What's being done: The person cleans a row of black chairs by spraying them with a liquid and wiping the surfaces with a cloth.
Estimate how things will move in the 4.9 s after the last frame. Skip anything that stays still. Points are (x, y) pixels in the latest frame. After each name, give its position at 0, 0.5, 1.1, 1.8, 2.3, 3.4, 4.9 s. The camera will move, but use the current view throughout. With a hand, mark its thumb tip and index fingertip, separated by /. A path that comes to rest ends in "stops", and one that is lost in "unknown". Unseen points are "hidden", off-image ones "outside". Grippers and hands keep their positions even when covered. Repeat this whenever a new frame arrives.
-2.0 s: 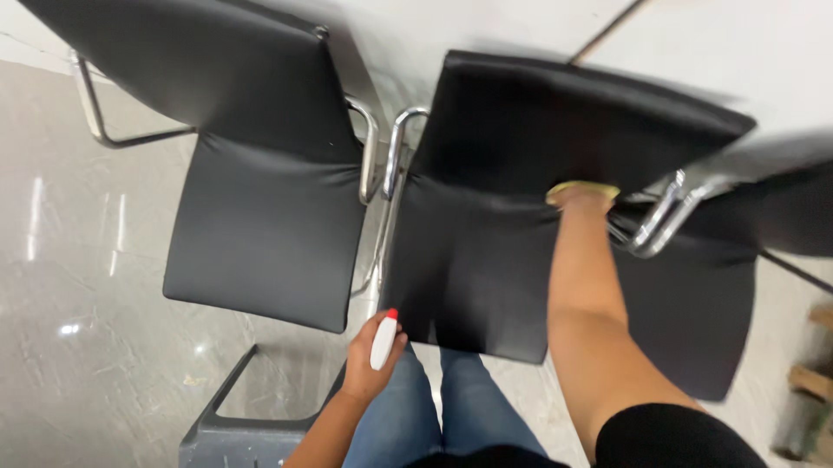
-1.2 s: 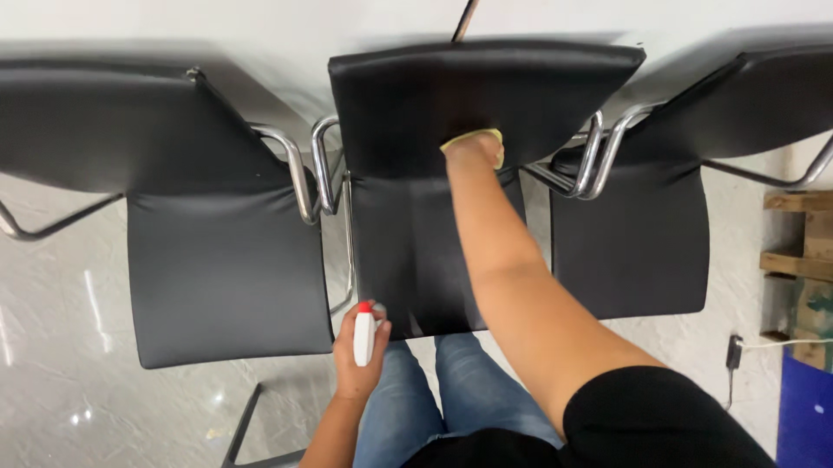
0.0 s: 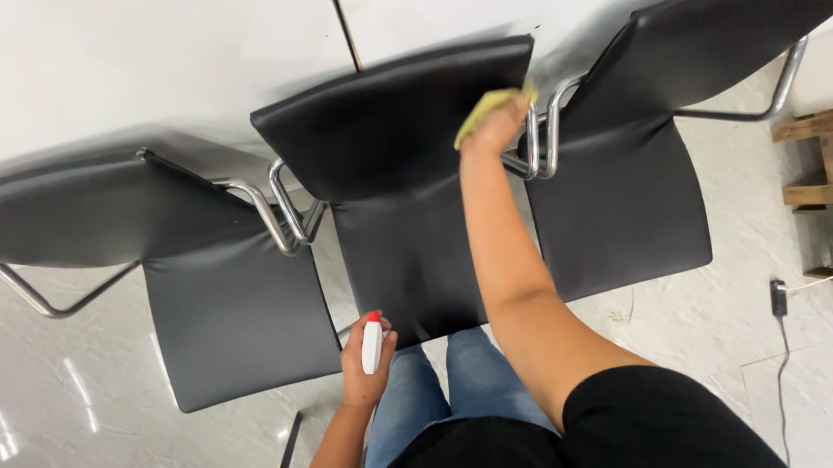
white spray bottle with red nozzle: (374, 344) (368, 349) (364, 364) (329, 399) (328, 395) (290, 399) (246, 419)
yellow cloth: (492, 113) (451, 151) (414, 150) (431, 94) (259, 134) (240, 175) (145, 122)
left hand: (393, 334)/(379, 314) (389, 336)/(374, 316) (381, 351)/(360, 331) (345, 382)/(325, 367) (344, 380)/(323, 362) (309, 384)/(287, 365) (266, 404)/(250, 383)
right hand: (520, 108)/(518, 98) (476, 130)/(470, 128) (425, 141)/(407, 140) (426, 99)/(448, 68) (273, 155)/(228, 133) (275, 186)/(247, 165) (153, 159)/(95, 133)

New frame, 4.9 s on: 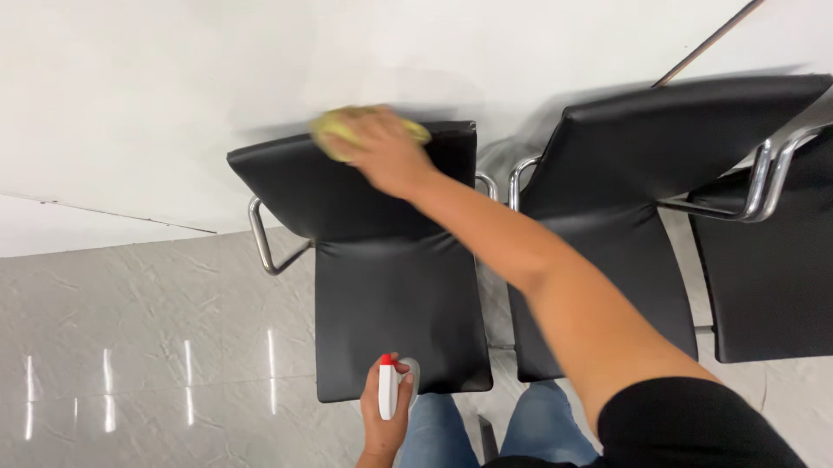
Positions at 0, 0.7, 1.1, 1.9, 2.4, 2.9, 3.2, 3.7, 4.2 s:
white spray bottle with red nozzle: (391, 387) (420, 349) (451, 348) (473, 347) (477, 354) (480, 356) (483, 355) (485, 350) (494, 342)
yellow cloth: (358, 130) (462, 122) (582, 70) (584, 83) (681, 82) (673, 110) (703, 58) (704, 52) (646, 74)
left hand: (408, 376)/(394, 356) (437, 336)/(422, 317) (470, 337)/(452, 319) (492, 333)/(474, 315) (492, 339)/(472, 321) (497, 342)/(477, 322) (498, 341)/(478, 322) (505, 338)/(483, 319) (517, 335)/(498, 312)
right hand: (355, 158)/(327, 136) (463, 136)/(459, 103) (577, 102)/(587, 66) (540, 132)/(568, 85) (650, 79)/(701, 73) (668, 88)/(671, 100) (668, 69)/(726, 46) (703, 54)/(709, 46) (627, 90)/(635, 66)

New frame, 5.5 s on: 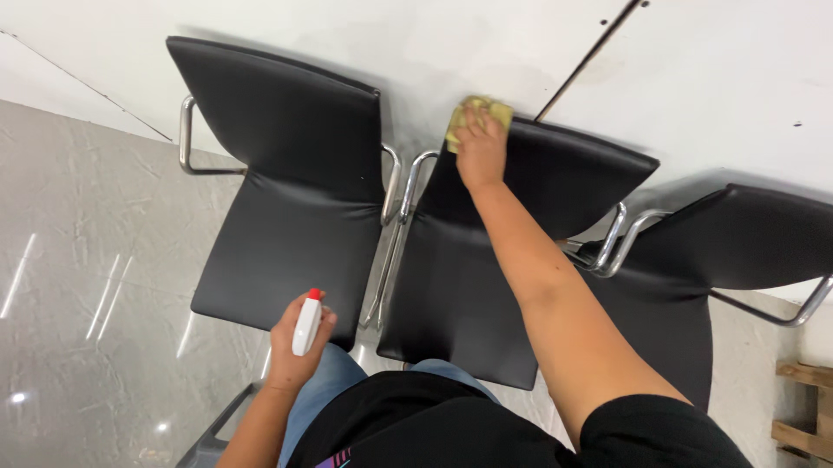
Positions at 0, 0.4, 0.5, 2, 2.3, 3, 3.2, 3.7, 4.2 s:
white spray bottle with red nozzle: (307, 324) (272, 320) (244, 326) (167, 294) (170, 293) (211, 262) (225, 278) (316, 257) (304, 278)
yellow cloth: (478, 120) (352, 99) (339, 107) (290, 87) (362, 94) (243, 250) (261, 251) (304, 252) (290, 265)
gray plastic stool: (215, 439) (215, 439) (215, 439) (215, 439) (215, 439) (215, 439) (215, 439) (162, 452) (182, 403)
left hand: (332, 318)/(319, 295) (294, 315)/(285, 294) (268, 317)/(259, 297) (190, 289)/(184, 271) (192, 285)/(183, 268) (230, 255)/(209, 239) (236, 291)/(205, 250) outside/(183, 435) (165, 377)/(157, 352)
right hand: (463, 143)/(459, 136) (359, 113)/(353, 95) (337, 113)/(330, 97) (280, 93)/(282, 69) (350, 104)/(363, 69) (232, 277)/(216, 229) (233, 299)/(228, 258) (283, 276)/(306, 242) (275, 301)/(296, 267)

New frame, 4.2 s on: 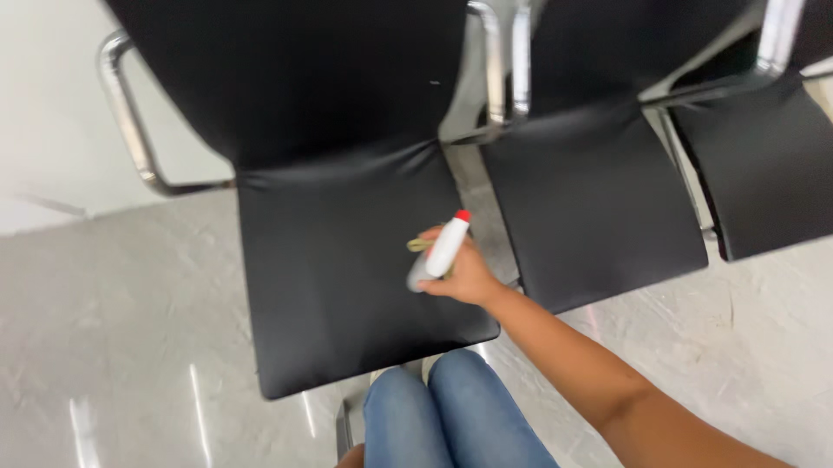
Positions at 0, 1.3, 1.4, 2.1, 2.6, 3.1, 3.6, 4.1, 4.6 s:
white spray bottle with red nozzle: (442, 250) (360, 226) (349, 219) (310, 240) (296, 251) (285, 251) (287, 259) (296, 256) (304, 250)
yellow cloth: (422, 243) (489, 201) (511, 186) (529, 220) (366, 240) (486, 188) (506, 203) (397, 256) (408, 258)
gray plastic stool: (348, 432) hidden hidden (361, 420) stops
left hand: (315, 416)/(290, 397) (392, 233)/(357, 231) (388, 232)/(352, 229) (332, 225)/(290, 211) (335, 237)/(282, 220) (326, 239)/(289, 223) (315, 241)/(289, 225) (321, 241)/(294, 223) (330, 237)/(308, 224)
right hand: (424, 285)/(428, 242) (482, 234)/(467, 206) (489, 222)/(483, 193) (512, 250)/(510, 220) (348, 281)/(336, 251) (463, 214)/(462, 187) (489, 235)/(483, 205) (399, 330)/(364, 278) (414, 313)/(379, 278)

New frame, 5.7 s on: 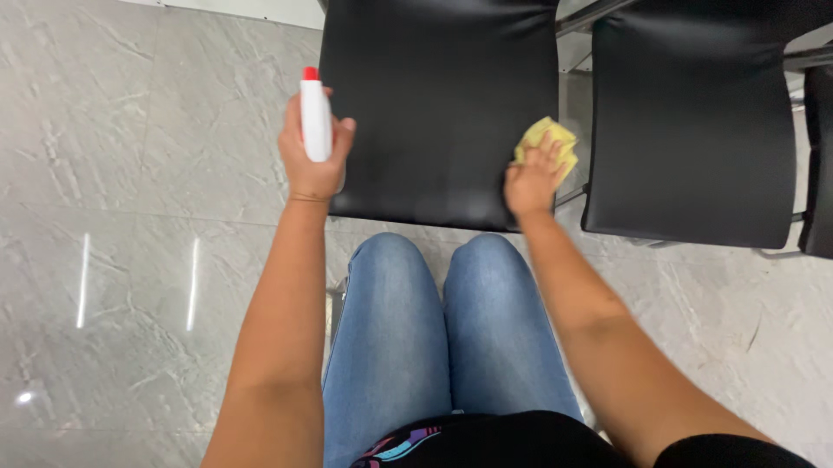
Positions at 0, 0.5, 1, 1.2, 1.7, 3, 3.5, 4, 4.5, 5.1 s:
white spray bottle with red nozzle: (318, 122) (317, 133) (289, 124) (298, 123) (321, 138) (329, 173) (330, 150) (354, 150) (378, 168) (353, 168)
yellow cloth: (547, 148) (356, 89) (543, 98) (525, 188) (493, 121) (394, 141) (533, 144) (458, 182) (474, 188) (386, 109)
left hand: (348, 121)/(324, 92) (351, 129)/(324, 95) (321, 120)/(295, 87) (329, 114)/(305, 87) (355, 138)/(330, 104) (366, 161)/(347, 131) (371, 149)/(321, 115) (385, 149)/(356, 109) (411, 173)/(391, 138) (387, 177)/(360, 138)
right hand: (513, 166)/(527, 142) (347, 127)/(335, 95) (519, 122)/(530, 94) (507, 218)/(507, 185) (446, 141)/(482, 99) (384, 171)/(371, 139) (501, 159)/(522, 125) (439, 217)/(438, 178) (456, 228)/(450, 189) (370, 143)/(370, 130)

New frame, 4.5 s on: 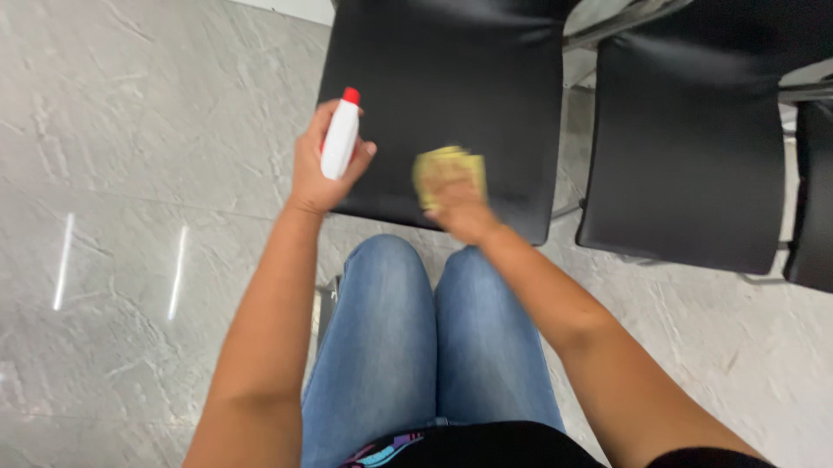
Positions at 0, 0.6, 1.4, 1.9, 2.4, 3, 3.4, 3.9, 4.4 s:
white spray bottle with red nozzle: (341, 138) (315, 135) (280, 138) (294, 126) (298, 128) (299, 130) (316, 129) (320, 130) (328, 121)
yellow cloth: (449, 175) (367, 91) (397, 21) (493, 155) (507, 79) (447, 158) (436, 106) (424, 79) (393, 61)
left hand: (375, 145)/(356, 108) (349, 147)/(324, 105) (316, 137)/(295, 95) (328, 132)/(305, 94) (332, 134)/(310, 96) (331, 135)/(312, 96) (347, 136)/(327, 100) (353, 135)/(331, 97) (359, 129)/(342, 92)
right hand: (430, 214)/(426, 175) (348, 123)/(350, 111) (379, 35)/(377, 5) (470, 174)/(477, 141) (477, 88)/(486, 58) (446, 187)/(430, 166) (406, 126)/(416, 88) (408, 99)/(403, 64) (375, 86)/(379, 50)

